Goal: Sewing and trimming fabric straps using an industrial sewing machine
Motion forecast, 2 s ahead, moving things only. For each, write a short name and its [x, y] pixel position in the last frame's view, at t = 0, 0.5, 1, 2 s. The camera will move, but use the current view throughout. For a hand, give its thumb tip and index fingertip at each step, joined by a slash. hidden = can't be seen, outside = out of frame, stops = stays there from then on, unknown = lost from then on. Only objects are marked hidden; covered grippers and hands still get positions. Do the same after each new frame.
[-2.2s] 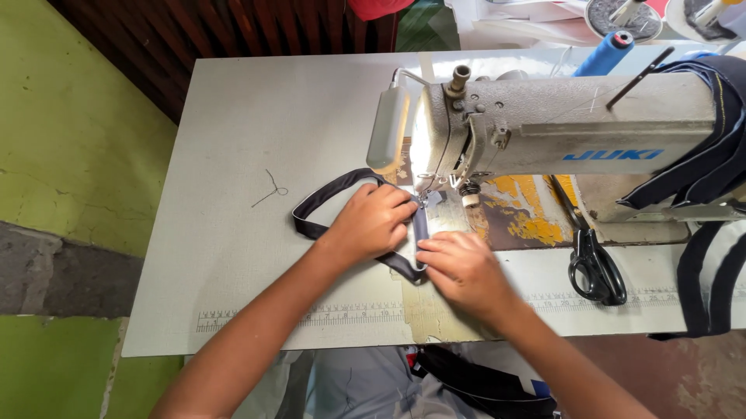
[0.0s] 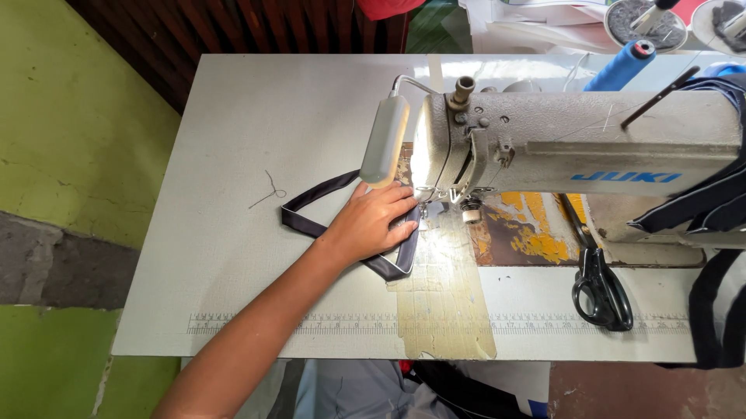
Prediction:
black fabric strap loop with white piping: [350, 223] [321, 199] [309, 279] [291, 300]
black-handled scissors: [592, 268] [592, 268] [592, 268] [401, 352]
left hand: [413, 225]/[416, 203] [369, 189]/[364, 174] [362, 284]/[368, 252] [347, 277]/[337, 246]

